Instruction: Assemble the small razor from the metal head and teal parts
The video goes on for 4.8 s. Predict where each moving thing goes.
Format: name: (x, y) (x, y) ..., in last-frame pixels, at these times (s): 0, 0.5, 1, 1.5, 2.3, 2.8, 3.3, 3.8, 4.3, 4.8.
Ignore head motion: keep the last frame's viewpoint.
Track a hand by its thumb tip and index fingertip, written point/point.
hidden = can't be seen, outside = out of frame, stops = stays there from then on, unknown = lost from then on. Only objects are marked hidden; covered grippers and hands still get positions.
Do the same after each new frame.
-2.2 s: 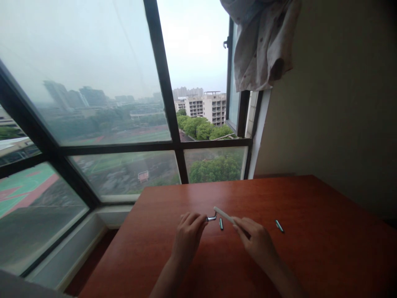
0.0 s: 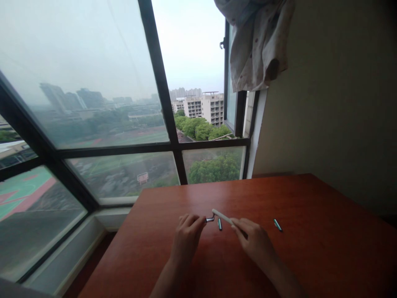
metal razor handle: (208, 220) (208, 221) (205, 216) stops

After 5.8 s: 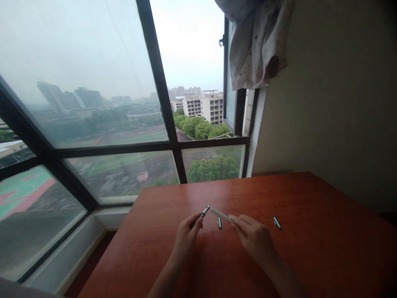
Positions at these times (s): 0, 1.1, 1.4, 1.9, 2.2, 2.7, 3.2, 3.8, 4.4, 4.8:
metal razor handle: (203, 214) (209, 220) (205, 214) (210, 220) (205, 215) (210, 221) (204, 214) (209, 219) stops
left hand: (203, 219)/(206, 215) (209, 221)/(215, 221) (204, 218)/(210, 217) (209, 221)/(215, 222) (204, 217)/(210, 218) (210, 222)/(216, 222) (205, 217)/(209, 217) (209, 222)/(214, 221) stops

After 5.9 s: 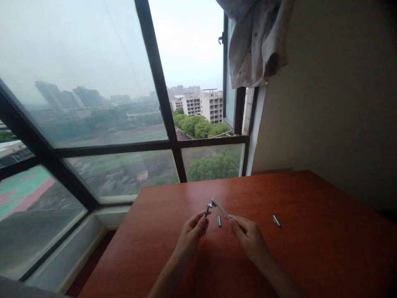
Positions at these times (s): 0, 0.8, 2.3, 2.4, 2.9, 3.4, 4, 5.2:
right hand: (232, 220)/(231, 234) (228, 223)/(228, 239) (228, 223)/(225, 232) (228, 223)/(224, 231) (228, 223)/(222, 226) (228, 224)/(223, 230) (232, 219)/(226, 222) (234, 223)/(228, 225)

